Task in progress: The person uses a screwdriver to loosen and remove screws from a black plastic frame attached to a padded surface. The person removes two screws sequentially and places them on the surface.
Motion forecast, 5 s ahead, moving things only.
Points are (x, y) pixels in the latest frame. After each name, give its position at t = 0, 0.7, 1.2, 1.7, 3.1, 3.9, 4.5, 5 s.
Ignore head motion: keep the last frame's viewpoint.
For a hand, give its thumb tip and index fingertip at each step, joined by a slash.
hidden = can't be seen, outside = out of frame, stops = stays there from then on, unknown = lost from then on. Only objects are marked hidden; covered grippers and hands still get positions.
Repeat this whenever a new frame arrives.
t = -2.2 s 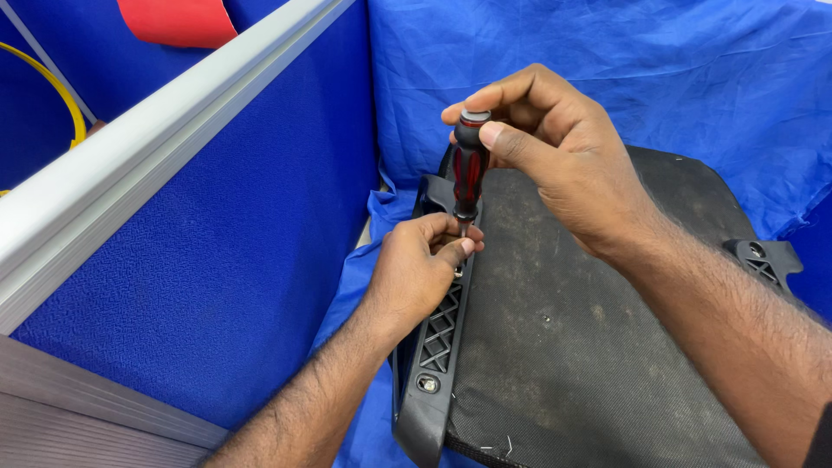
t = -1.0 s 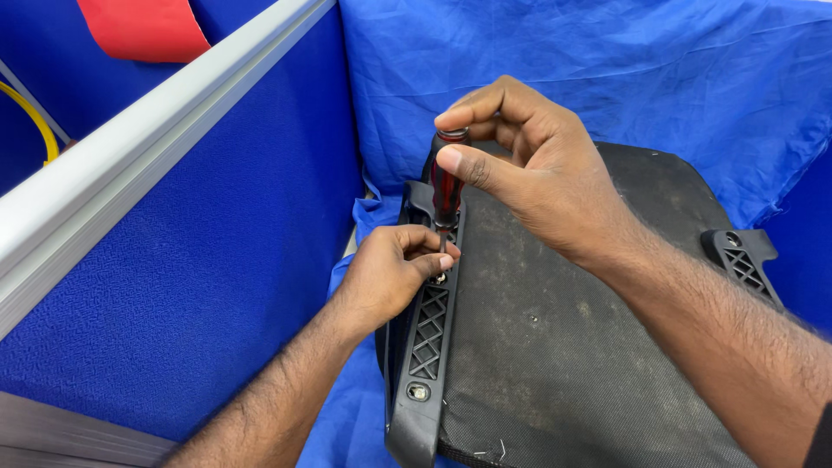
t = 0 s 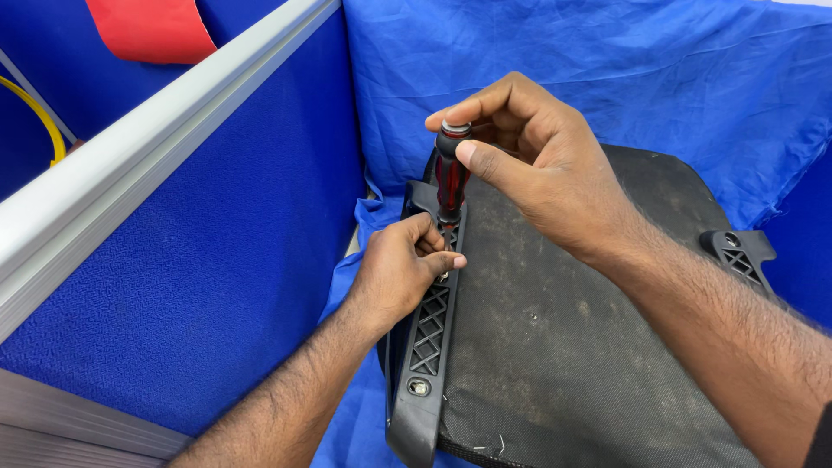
red and black screwdriver: (450, 203) (462, 189) (475, 196) (483, 189) (470, 195) (464, 195) (471, 194) (470, 200)
left hand: (463, 261)/(436, 260) (491, 202)/(466, 186) (478, 206)/(485, 188) (495, 206)/(502, 186) (496, 212)/(495, 196) (469, 203)/(482, 181) (480, 215)/(481, 198) (482, 225)/(462, 197)
right hand: (468, 148)/(458, 127) (474, 144)/(481, 121) (509, 140)/(497, 123) (501, 137)/(508, 122) (481, 152)/(493, 137) (489, 145)/(488, 123) (488, 142)/(491, 129) (475, 156)/(492, 122)

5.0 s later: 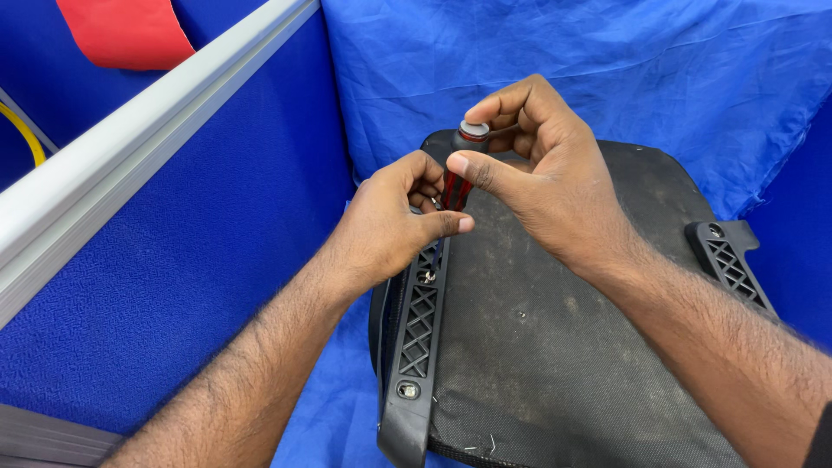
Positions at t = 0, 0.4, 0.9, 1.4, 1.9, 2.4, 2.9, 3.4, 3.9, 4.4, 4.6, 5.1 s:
red and black screwdriver: (454, 200) (510, 176) (567, 251) (589, 245) (637, 256) (642, 248) (530, 171) (456, 135) (453, 135) (451, 132) stops
silver screw: (428, 276) (431, 274) hidden hidden hidden (533, 251) (545, 250) stops
left hand: (468, 224)/(447, 197) (433, 284)/(431, 260) (433, 272)/(426, 273) (476, 233)/(464, 227) (536, 250)/(533, 253) (536, 267)/(531, 241) (487, 207)/(489, 190) (447, 161)/(447, 150) (444, 162)/(444, 154) (451, 159)/(449, 146) (456, 138)/(458, 126) (460, 146)/(442, 137)
right hand: (456, 157)/(473, 122) (561, 125)/(585, 86) (636, 237)/(625, 246) (668, 233)/(656, 242) (718, 249)/(713, 256) (722, 235)/(717, 241) (568, 131)/(581, 103) (462, 97)/(487, 57) (454, 100)/(480, 67) (446, 90)/(475, 65) (449, 86)/(481, 61) (467, 89)/(471, 69)

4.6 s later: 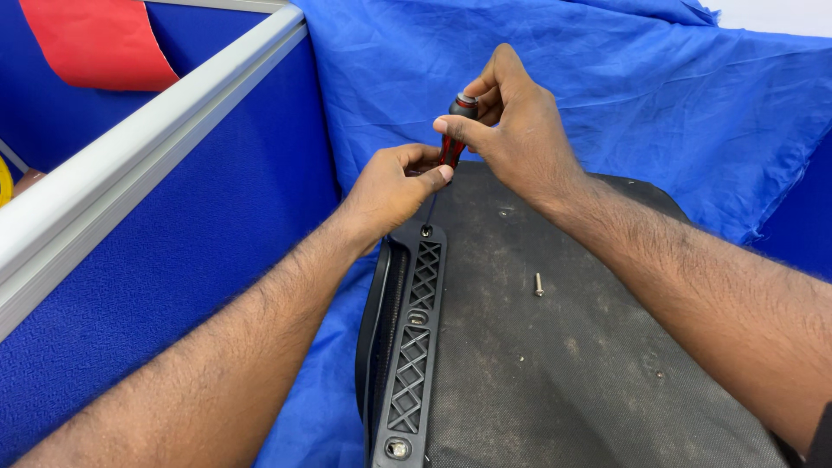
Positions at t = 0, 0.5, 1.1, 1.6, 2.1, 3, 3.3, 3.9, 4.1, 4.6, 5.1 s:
left hand: (448, 171)/(451, 157) (453, 179)/(434, 168) (449, 182)/(443, 166) (442, 172)/(445, 156) (453, 179)/(434, 158) (462, 186)/(437, 165) (448, 175)/(452, 162) (454, 177)/(431, 166) (455, 181)/(451, 161) (457, 184)/(432, 173) (440, 174)/(440, 165)
right hand: (441, 121)/(475, 96) (459, 126)/(464, 105) (444, 115)/(465, 100) (456, 101)/(453, 90) (448, 103)/(461, 92) (446, 110)/(456, 101) (467, 104)/(463, 89) (452, 98)/(454, 88) (457, 95)/(452, 90) (436, 105)/(449, 98) (456, 103)/(446, 91)

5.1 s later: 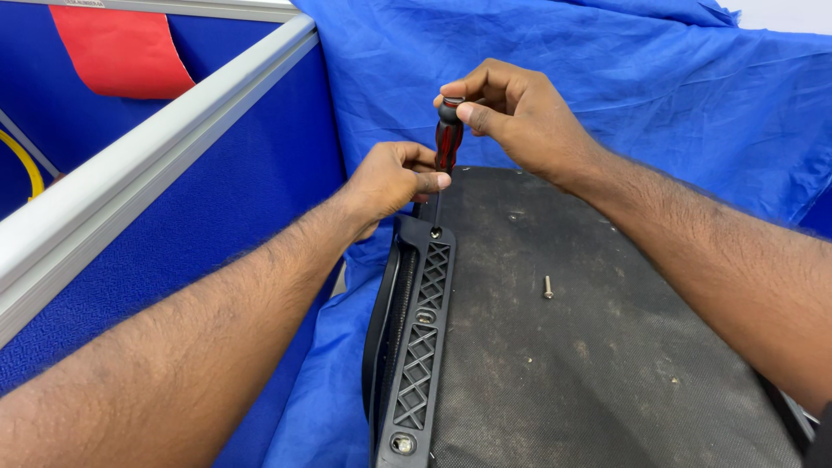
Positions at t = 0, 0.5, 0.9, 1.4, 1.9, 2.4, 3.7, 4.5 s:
red and black screwdriver: (445, 161) (447, 161) (441, 164) (447, 151) (459, 159) (452, 156) (452, 154) (462, 164)
left hand: (448, 179)/(449, 170) (461, 183)/(447, 169) (453, 184)/(446, 169) (464, 158)/(460, 145) (473, 174)/(459, 155) (460, 167)/(461, 153) (473, 165)/(476, 162) (461, 171)/(473, 159)
right hand: (463, 110)/(453, 99) (451, 114)/(456, 105) (450, 117)/(447, 105) (458, 109)/(455, 91) (451, 133)/(463, 131) (465, 129)/(441, 127) (462, 128)/(451, 128) (472, 134)/(455, 126)

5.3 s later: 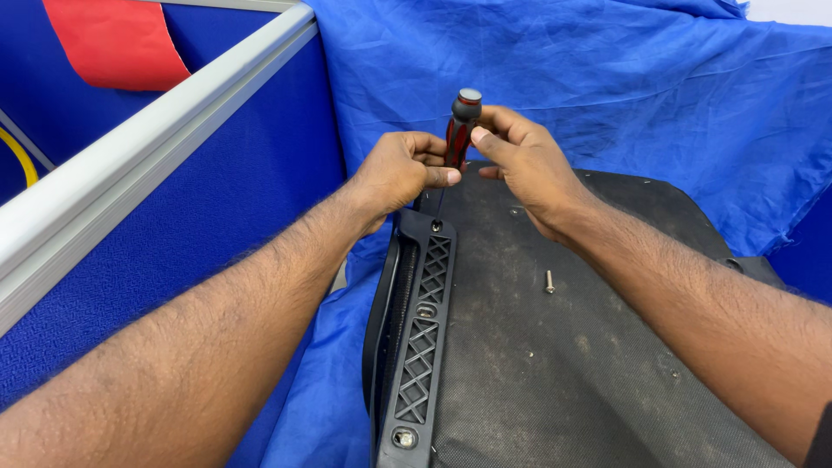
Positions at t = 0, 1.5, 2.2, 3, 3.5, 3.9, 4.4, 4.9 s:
right hand: (477, 128)/(458, 116) (456, 121)/(449, 107) (457, 126)/(460, 107) (465, 118)/(449, 107) (450, 121)/(448, 118) (449, 122)/(466, 116) (464, 123)/(446, 112) (459, 116)/(449, 111)

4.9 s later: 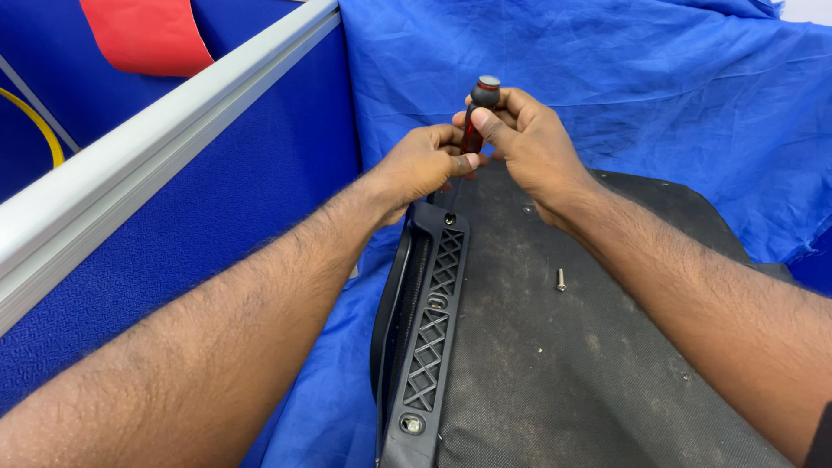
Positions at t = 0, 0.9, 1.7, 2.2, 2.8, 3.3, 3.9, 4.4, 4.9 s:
left hand: (475, 162)/(477, 150) (473, 169)/(471, 159) (479, 176)/(469, 163) (478, 170)/(475, 159) (482, 163)/(487, 149) (487, 177)/(471, 162) (480, 172)/(469, 157) (473, 168)/(477, 160) (480, 176)/(460, 160)
right hand: (479, 110)/(469, 104) (485, 113)/(468, 106) (477, 112)/(480, 103) (488, 110)/(471, 106) (487, 115)/(471, 108) (472, 120)/(492, 118) (477, 118)/(495, 112) (484, 112)/(467, 108) (471, 121)/(477, 120)

